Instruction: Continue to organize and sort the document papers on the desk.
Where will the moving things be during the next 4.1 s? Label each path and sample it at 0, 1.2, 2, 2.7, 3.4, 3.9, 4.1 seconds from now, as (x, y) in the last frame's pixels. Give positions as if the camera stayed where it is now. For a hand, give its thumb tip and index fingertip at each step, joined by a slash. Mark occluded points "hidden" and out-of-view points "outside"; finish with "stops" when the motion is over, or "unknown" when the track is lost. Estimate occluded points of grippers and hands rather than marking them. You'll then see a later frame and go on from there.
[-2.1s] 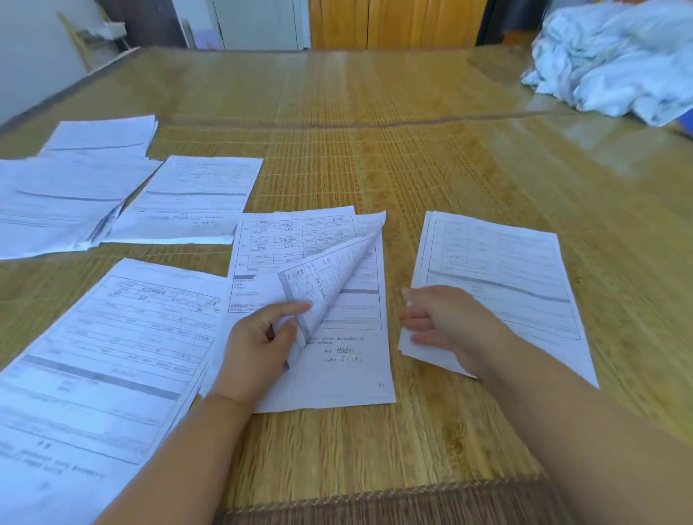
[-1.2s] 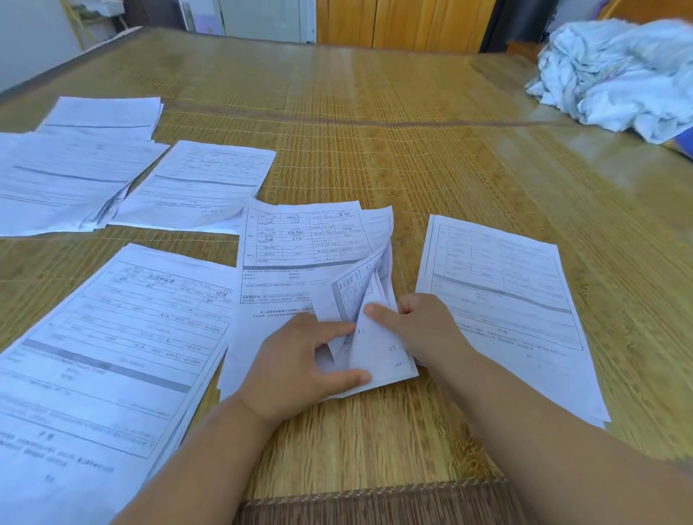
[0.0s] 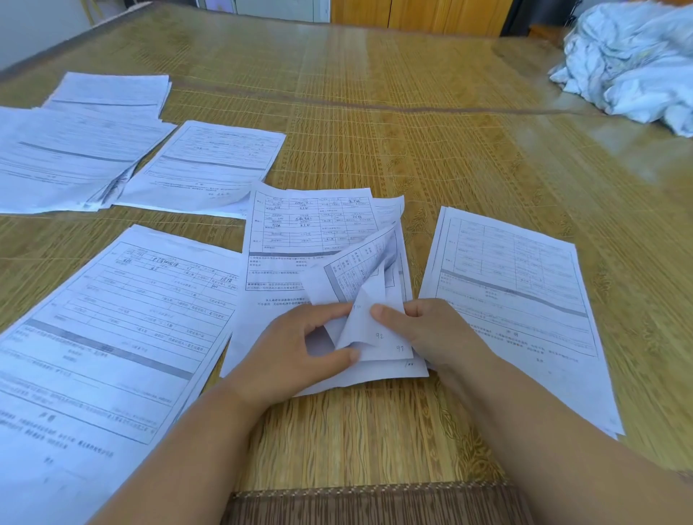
set of filled-in forms: (314, 276) (314, 274) (327, 268) (370, 203) (295, 198) (283, 229) (276, 228)
left hand: (362, 352)/(370, 304) (326, 324)/(291, 249) (344, 357)/(383, 291) (219, 293)/(221, 254) (134, 401)/(146, 330) (133, 477)/(158, 407) (111, 435)/(120, 402)
right hand: (368, 305)/(382, 330) (389, 318)/(379, 297) (414, 296)/(411, 311) (418, 245)/(411, 233) (335, 229)/(337, 215) (326, 264)/(323, 243) (325, 258)/(318, 241)

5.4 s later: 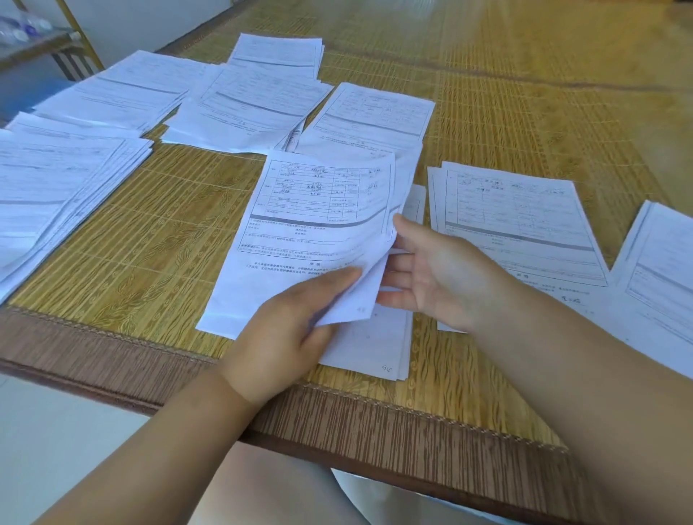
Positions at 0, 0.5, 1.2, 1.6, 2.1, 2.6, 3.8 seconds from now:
set of filled-in forms: (309, 233) (317, 235) (316, 241) (319, 244) (323, 246) (330, 245) (311, 237)
thin stack of printed forms: (374, 344) (374, 344) (374, 344) (374, 344) (374, 344) (374, 344) (330, 304)
left hand: (343, 318)/(356, 269) (363, 338)/(358, 288) (352, 324)/(359, 292) (345, 314)/(348, 264) (366, 370)/(362, 307) (341, 306)/(345, 318) (311, 273)/(297, 321)
right hand: (386, 217)/(360, 238) (375, 316)/(368, 317) (380, 286)/(368, 304) (385, 359)/(373, 337) (450, 260)/(440, 281) (441, 331)/(418, 338) (351, 278)/(364, 271)

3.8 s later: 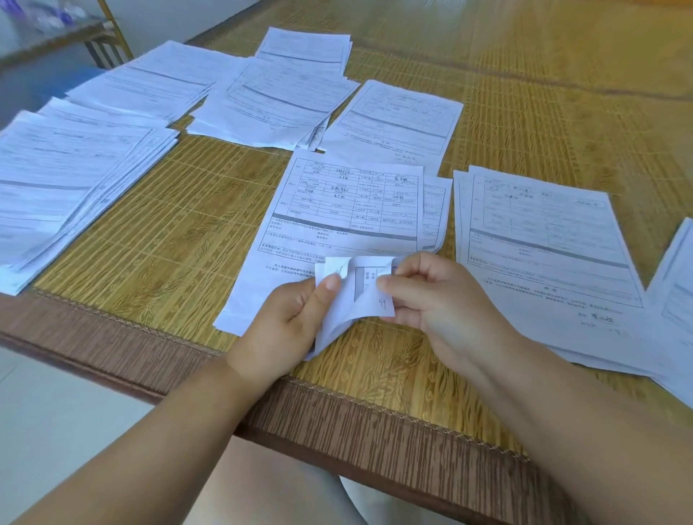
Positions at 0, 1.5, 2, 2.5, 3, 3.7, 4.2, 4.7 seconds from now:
set of filled-in forms: (336, 238) (584, 256) (560, 253) (574, 258) (550, 253) (552, 254) (560, 254) (582, 220)
left hand: (334, 275)/(316, 323) (562, 285)/(611, 225) (587, 329)/(598, 309) (564, 301)/(583, 231) (566, 319)/(588, 304) (557, 297)/(596, 245) (626, 371)/(630, 254) (533, 250)/(492, 189)
right hand: (373, 282)/(387, 277) (639, 380)/(621, 324) (658, 348)/(642, 349) (684, 339)/(684, 317) (648, 354)/(616, 295) (649, 314)/(656, 263) (668, 263)/(632, 268) (652, 267)/(644, 237)

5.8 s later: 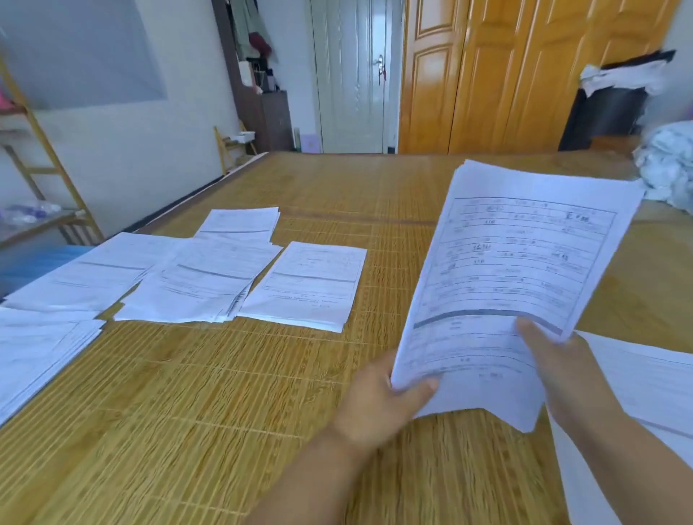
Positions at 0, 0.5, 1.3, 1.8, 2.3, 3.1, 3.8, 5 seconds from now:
set of filled-in forms: (504, 292) (509, 314) (429, 291) (370, 247) (378, 290) (350, 284) (328, 308) (327, 285)
neat stack of printed forms: (309, 284) (309, 284) (309, 284) (306, 280) (315, 319) (314, 323) hidden hidden
left hand: (437, 379)/(435, 357) outside/(336, 467) (330, 331)/(329, 304) (312, 289)/(317, 298) (350, 334)/(346, 319) (340, 345)/(354, 336) (300, 369)/(334, 361) (284, 276)/(294, 262)
right hand: (520, 313)/(510, 314) (507, 381)/(505, 398) (429, 289)/(428, 302) (373, 253)/(372, 260) (381, 283)/(396, 288) (366, 281)/(374, 284) (350, 293)/(351, 290) (356, 272)/(351, 262)

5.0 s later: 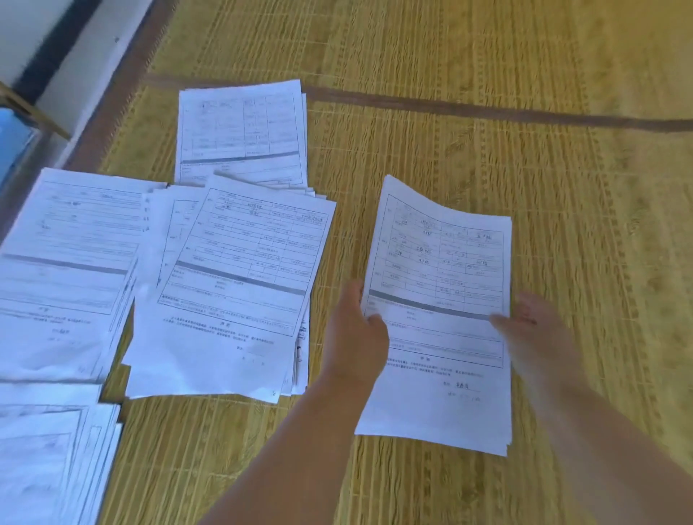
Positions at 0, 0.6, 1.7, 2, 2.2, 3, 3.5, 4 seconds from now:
set of filled-in forms: (439, 319) (444, 305) stops
stack of mostly blank forms: outside outside outside outside outside outside outside (332, 403)
left hand: (370, 315)/(380, 278) (416, 389)/(453, 347) outside outside outside outside outside (151, 520)/(157, 518)
right hand: (495, 312)/(491, 295) (591, 445)/(585, 400) outside outside outside outside/(348, 475) (319, 466)/(317, 449) (416, 413)/(414, 437)

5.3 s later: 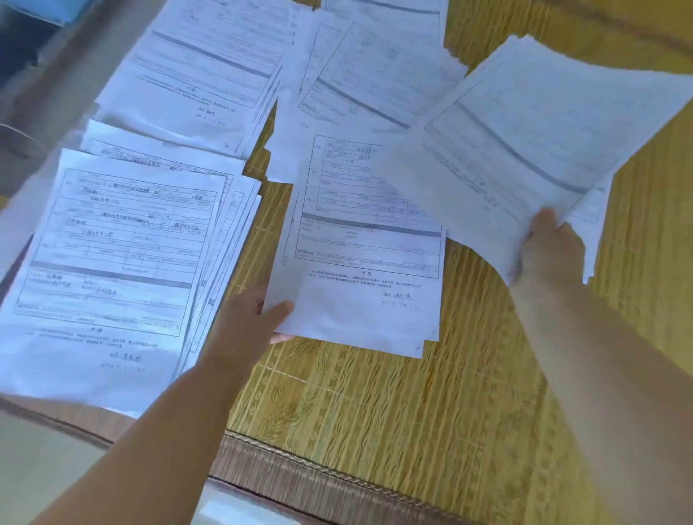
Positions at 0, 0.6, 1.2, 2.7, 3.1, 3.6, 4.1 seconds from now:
stack of mostly blank forms: (525, 152) (365, 255) (360, 277) (345, 266) stops
thick stack of handwritten forms: (119, 276) (119, 276) (119, 276) (116, 276) (106, 281) (104, 278) (118, 251)
left hand: (290, 301)/(294, 286) (306, 306)/(311, 298) (260, 343)/(260, 329) (137, 364)/(130, 351) (83, 360)/(95, 332) (68, 360)/(92, 341) (81, 405)/(80, 326)
right hand: (546, 209)/(530, 220) (420, 264)/(439, 299) (387, 319)/(392, 314) (357, 354)/(345, 355) (165, 386)/(154, 386) (144, 356)/(157, 369) (161, 331)/(151, 308)

